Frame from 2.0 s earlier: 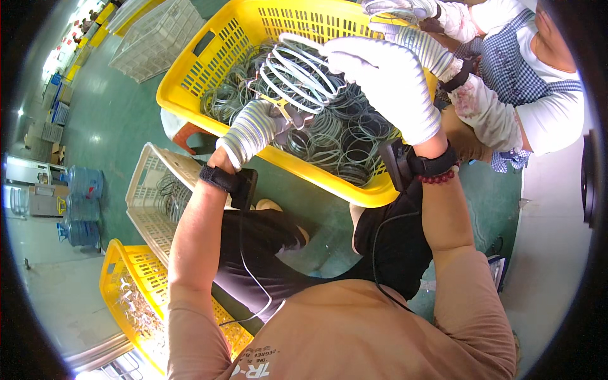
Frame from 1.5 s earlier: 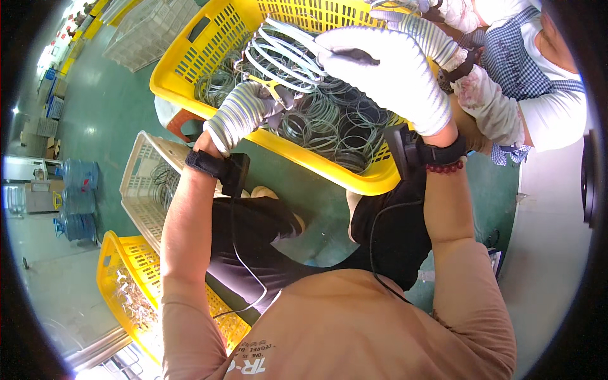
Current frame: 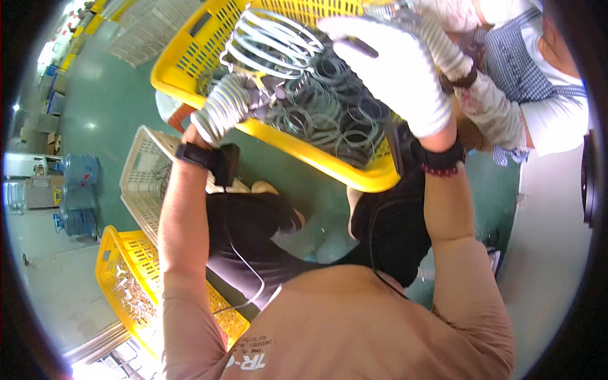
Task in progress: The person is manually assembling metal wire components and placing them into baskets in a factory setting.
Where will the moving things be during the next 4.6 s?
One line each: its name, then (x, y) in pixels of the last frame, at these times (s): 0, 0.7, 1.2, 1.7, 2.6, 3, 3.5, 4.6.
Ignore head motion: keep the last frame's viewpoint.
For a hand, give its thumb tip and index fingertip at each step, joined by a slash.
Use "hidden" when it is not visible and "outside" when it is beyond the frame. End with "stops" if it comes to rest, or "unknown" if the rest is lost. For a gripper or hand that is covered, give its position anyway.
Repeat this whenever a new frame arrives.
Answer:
three-pronged metal rack full of rings: (268, 49) (213, 18) (147, 163) (173, 186) hidden hidden hidden hidden
three-pronged metal rack: hidden hidden hidden (282, 84) (319, 78) (327, 97) (308, 77) (257, 45)
pale blue metal ring: hidden hidden (344, 63) (317, 41) (267, 36) (327, 57) (312, 26) (283, 13)
left hand: (274, 91)/(271, 99) (261, 27)/(282, 23) (167, 175)/(166, 171) (168, 200)/(169, 200) (300, 89)/(302, 70) (291, 70)/(299, 67) (276, 45)/(296, 50) (263, 59)/(261, 54)
right hand: (343, 47)/(331, 30) (286, 86)/(278, 83) (348, 78)/(346, 82) (311, 53)/(312, 60) (271, 29)/(288, 47) (328, 51)/(346, 66) (330, 23)/(336, 52) (297, 31)/(283, 44)

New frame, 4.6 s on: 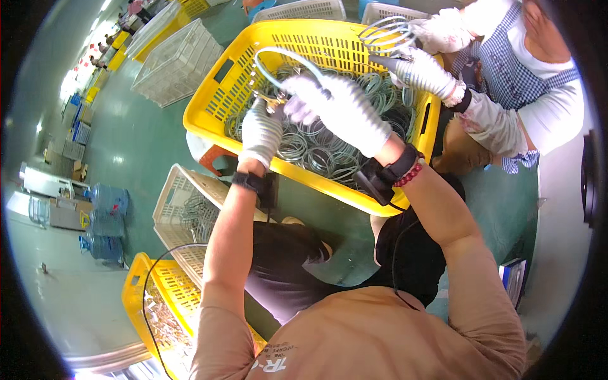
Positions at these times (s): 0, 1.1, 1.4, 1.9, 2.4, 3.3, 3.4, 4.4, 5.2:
three-pronged metal rack: (271, 90) (256, 86) (248, 95) (286, 109) (295, 128) (285, 105) (284, 104) (287, 100) (283, 105)
pale blue metal ring: (288, 71) (299, 93) (297, 91) (306, 76) (301, 107) (275, 104) (283, 95) (289, 97) (277, 104)
left hand: (277, 106)/(275, 101) (273, 106)/(283, 104) (264, 113)/(270, 113) (294, 137)/(295, 142) (297, 155)/(291, 163) (276, 132)/(274, 132) (279, 129)/(278, 130) (304, 133)/(310, 134) (295, 139)/(311, 137)
right hand: (301, 86)/(292, 98) (318, 91)/(308, 116) (324, 84)/(322, 89) (323, 73)/(319, 79) (311, 111)/(309, 112) (296, 131)/(285, 93) (305, 118)/(301, 74) (293, 122)/(299, 75) (308, 124)/(304, 84)

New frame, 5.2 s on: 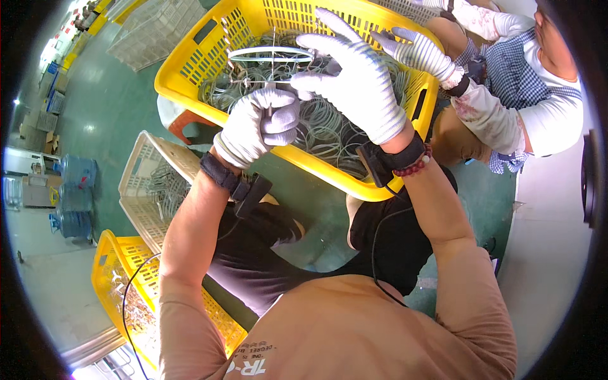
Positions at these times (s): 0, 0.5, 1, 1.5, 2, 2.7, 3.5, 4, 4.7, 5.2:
three-pronged metal rack: (271, 66) (173, 68) (170, 77) (221, 57) (226, 54) (240, 53) (292, 86) (276, 82) (280, 81) (276, 69)
pale blue metal ring: (271, 55) (160, 61) (191, 54) (222, 49) (225, 51) (240, 50) (295, 83) (282, 77) (288, 74) (277, 65)
left hand: (285, 96)/(303, 96) (210, 69)/(222, 62) (201, 68)/(217, 62) (258, 66)/(269, 56) (254, 64)/(259, 57) (270, 67)/(281, 61) (271, 102)/(268, 102) (262, 98)/(262, 102) (270, 99)/(262, 103) (292, 101)/(305, 100)
right hand: (302, 82)/(306, 36) (322, 98)/(315, 73) (305, 104)/(308, 101) (311, 61)/(301, 70) (343, 37)/(321, 38) (329, 40)/(310, 62) (325, 53)/(321, 59) (313, 78)/(317, 67) (305, 76)/(305, 57) (338, 56)/(326, 23)

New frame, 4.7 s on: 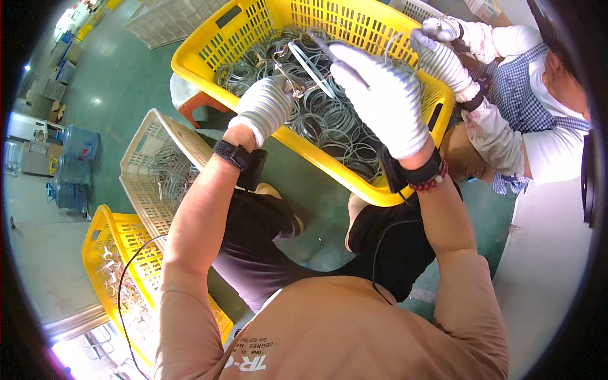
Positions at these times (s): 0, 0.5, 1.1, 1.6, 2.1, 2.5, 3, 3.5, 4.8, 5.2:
three-pronged metal rack: (302, 76) (305, 63) (293, 57) (302, 57) (265, 40) (257, 47) (311, 85) (302, 77) (291, 51) (298, 54)
pale blue metal ring: (312, 70) (307, 60) (298, 48) (300, 49) (263, 32) (259, 49) (313, 80) (303, 75) (290, 49) (295, 50)
purple-grey metal ring: (325, 50) (319, 40) (306, 39) (310, 36) (262, 20) (263, 35) (322, 74) (311, 69) (292, 40) (298, 40)
pale blue metal ring: hidden (311, 112) (315, 115) (319, 117) (315, 93) (322, 70) (342, 53) (332, 52) (297, 21) (306, 21)
pale blue metal ring: hidden hidden hidden hidden hidden hidden hidden hidden (327, 124) (337, 136)
left hand: (290, 92)/(282, 95) (318, 98)/(329, 98) (307, 81)/(307, 85) (314, 90)/(332, 93) (294, 64)/(313, 58) (283, 70)/(289, 68) (300, 105)/(291, 106) (299, 101)/(291, 99) (303, 90)/(325, 95) (309, 97)/(332, 103)
right hand: (337, 75)/(339, 56) (368, 61)/(362, 27) (351, 58)/(343, 30) (351, 58)/(340, 34) (336, 86)/(343, 87) (355, 61)/(349, 66) (358, 57)/(350, 49) (355, 89)/(349, 69) (346, 58)/(342, 41) (364, 54)/(363, 41)

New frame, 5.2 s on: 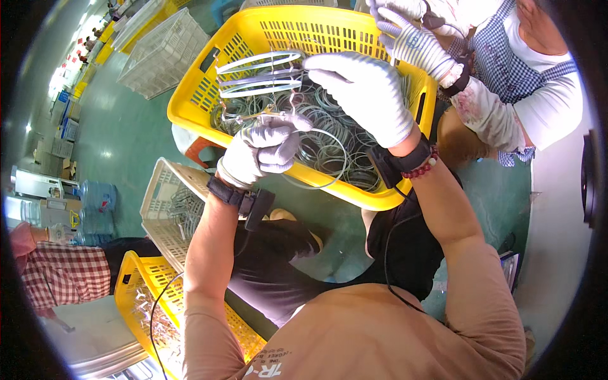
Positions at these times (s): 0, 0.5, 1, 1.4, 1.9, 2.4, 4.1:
three-pronged metal rack: (263, 93) (267, 94) (234, 89) (288, 109) (282, 107) (277, 105) (167, 203)
pale blue metal ring: (260, 90) (266, 92) (231, 94) (288, 106) (283, 108) (277, 106) hidden
purple-grey metal ring: (260, 80) (267, 82) (229, 82) (295, 98) (289, 101) (284, 99) hidden
pale blue metal ring: (259, 63) (265, 66) (226, 70) (302, 91) (297, 94) (290, 92) hidden
pale blue metal ring: (316, 159) (323, 165) (309, 118) (316, 68) (303, 85) (292, 90) hidden
left hand: (282, 130)/(306, 129) (284, 132)/(308, 130) (261, 103)/(271, 97) (278, 130)/(270, 134) (273, 134)/(274, 136) (266, 132)/(266, 131) (176, 205)/(179, 207)
right hand: (320, 76)/(316, 64) (324, 73)/(310, 51) (326, 96)/(325, 105) (331, 60)/(322, 64) (326, 92)/(317, 85) (323, 119)/(307, 100) (333, 91)/(328, 84)

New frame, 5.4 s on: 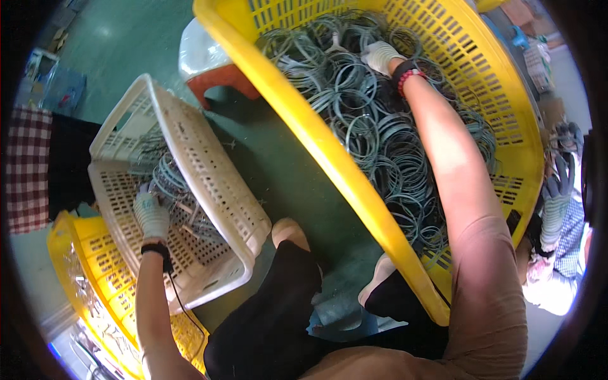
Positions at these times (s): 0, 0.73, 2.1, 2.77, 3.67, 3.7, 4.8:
three-pronged metal rack: (337, 47) (533, 141) (520, 247) (542, 257) (464, 161) (453, 164) (457, 118)
left hand: (161, 203)/(155, 183) (395, 43)/outside (530, 297)/(499, 318) (573, 243)/(560, 259) (496, 147)/(485, 122) (495, 147)/(484, 121) (484, 139)/(473, 120)
right hand: (358, 59)/(360, 56) (540, 92)/(526, 76) (514, 150)/(508, 161) (550, 169)/(543, 176) (391, 199)/(396, 158) (390, 200)/(392, 161) (401, 197)/(396, 181)

